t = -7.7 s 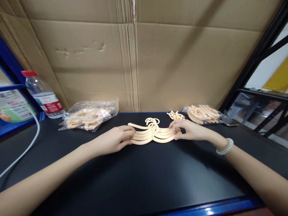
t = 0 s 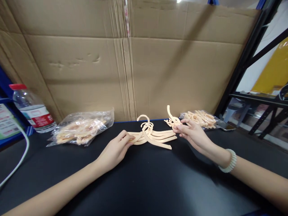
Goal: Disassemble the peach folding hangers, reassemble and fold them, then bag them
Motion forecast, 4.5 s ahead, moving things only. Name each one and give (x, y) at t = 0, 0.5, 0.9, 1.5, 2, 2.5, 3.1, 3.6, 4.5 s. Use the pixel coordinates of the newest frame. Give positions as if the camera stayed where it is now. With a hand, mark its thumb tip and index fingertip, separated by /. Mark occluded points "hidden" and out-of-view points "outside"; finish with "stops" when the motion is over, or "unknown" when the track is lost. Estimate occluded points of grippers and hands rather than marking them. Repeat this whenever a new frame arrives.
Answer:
peach folding hanger: (144, 133) (141, 133) (142, 134) (144, 135) (143, 135) (137, 127) (150, 147) (147, 153) (143, 142)
peach folding hanger: hidden hidden hidden hidden hidden (149, 138) (151, 139) (143, 131) (142, 132)
peach folding hanger: hidden hidden hidden hidden hidden hidden (151, 135) (144, 128) (144, 129)
peach folding hanger: hidden hidden hidden hidden hidden hidden (150, 133) (145, 126) (145, 127)
peach folding hanger: hidden hidden hidden hidden hidden hidden (150, 131) (145, 125) (145, 125)
peach hanger end clip: (172, 118) (178, 123) (177, 126) (174, 128) (175, 128) (182, 124) (202, 176) (200, 178) (180, 143)
left hand: (131, 142)/(135, 141) (131, 141)/(135, 141) (132, 142)/(135, 142) (132, 143)/(135, 143) (132, 142)/(135, 143) (131, 140)/(135, 136) (137, 160)/(138, 164) (135, 162)/(136, 165) (133, 150)/(132, 153)
right hand: (177, 125)/(177, 122) (173, 131)/(176, 131) (172, 133)/(172, 135) (171, 136)/(173, 138) (171, 135)/(174, 136) (178, 126)/(176, 124) (170, 137)/(166, 132) (152, 133)/(147, 132) (169, 143)/(170, 146)

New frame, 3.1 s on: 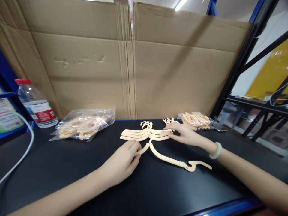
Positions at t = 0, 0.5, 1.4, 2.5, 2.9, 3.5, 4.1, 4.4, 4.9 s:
peach folding hanger: (150, 143) (144, 151) (144, 140) stops
peach folding hanger: (150, 136) (143, 129) (142, 129) (142, 130) (142, 127) (144, 122) (144, 125) (145, 126) (146, 129)
peach folding hanger: (150, 133) (144, 126) stops
peach folding hanger: (150, 130) (144, 124) stops
peach folding hanger: (150, 129) (145, 123) (145, 123) hidden hidden hidden hidden hidden hidden
peach hanger end clip: (194, 165) (193, 170) (177, 140) stops
peach hanger end clip: hidden hidden hidden (182, 128) (178, 121) (179, 122) (179, 124) (178, 125) (176, 128)
left hand: (137, 154)/(138, 157) (135, 156)/(136, 159) (133, 146)/(132, 148) (127, 133)/(127, 134) (125, 130)/(126, 132) (127, 134)/(130, 131) (126, 135)/(131, 133) stops
right hand: (168, 135)/(164, 130) (151, 130)/(147, 130) (167, 140)/(168, 143) (181, 133)/(180, 132) (182, 121)/(180, 123) (180, 119)/(180, 120) (172, 131)/(173, 130) (172, 129)/(174, 131) (171, 134)/(175, 134)

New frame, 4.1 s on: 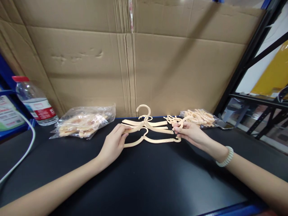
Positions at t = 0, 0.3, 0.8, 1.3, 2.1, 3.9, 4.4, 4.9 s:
peach folding hanger: (145, 122) (145, 124) (147, 127) (146, 121) (144, 139) stops
peach hanger end clip: (182, 122) (181, 122) (179, 125) (183, 123) (181, 138) stops
smartphone: (224, 125) (224, 125) (224, 125) (224, 125) (224, 125) (228, 120) (228, 116) (229, 117)
left hand: (127, 133)/(131, 131) (127, 133)/(132, 132) (127, 133)/(133, 133) (128, 134)/(134, 132) (115, 147)/(121, 153) (133, 142)/(134, 139) stops
right hand: (174, 129)/(176, 128) (175, 127)/(176, 129) (174, 132)/(178, 132) (174, 128)/(177, 129) (181, 136)/(182, 136) (224, 125)/(234, 119) (226, 123)/(237, 114) (227, 123)/(236, 113)

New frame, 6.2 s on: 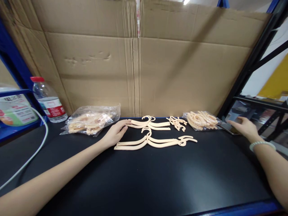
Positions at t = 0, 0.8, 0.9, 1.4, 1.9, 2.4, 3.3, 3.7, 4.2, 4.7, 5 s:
peach folding hanger: (148, 126) (147, 127) (146, 126) (147, 115) (150, 124) (149, 125) (151, 127) (151, 121) (143, 123) (149, 138) (148, 136)
peach hanger end clip: hidden (182, 121) (183, 121) (180, 114) (179, 115) (182, 119) (179, 124) (182, 121) (182, 121) (183, 137) (182, 137)
left hand: (128, 127)/(132, 124) (129, 130)/(131, 129) (129, 129)/(130, 130) (128, 128)/(131, 126) (131, 133)/(135, 131) (129, 133)/(134, 132) (130, 133)/(135, 132) (132, 133)/(136, 132) (131, 136)/(128, 139) (126, 153)/(128, 158) (122, 147)/(128, 151)

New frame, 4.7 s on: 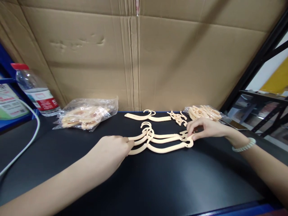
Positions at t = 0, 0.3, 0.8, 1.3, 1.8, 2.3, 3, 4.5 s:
peach folding hanger: (148, 118) (148, 118) (148, 118) (148, 118) (145, 116) (144, 110) (144, 111) (145, 112)
peach hanger end clip: hidden hidden hidden hidden hidden hidden (184, 116) (177, 110)
left hand: (123, 150)/(125, 155) (120, 143)/(126, 148) (130, 130)/(133, 131) (130, 124)/(134, 120) (128, 122)/(131, 123) (128, 125)/(132, 125) stops
right hand: (192, 139)/(188, 138) (188, 140)/(187, 138) (180, 126)/(177, 125) (169, 125)/(164, 122) (168, 122)/(168, 123) (186, 114)/(183, 114) (189, 119)/(183, 118) (185, 112)/(183, 113)

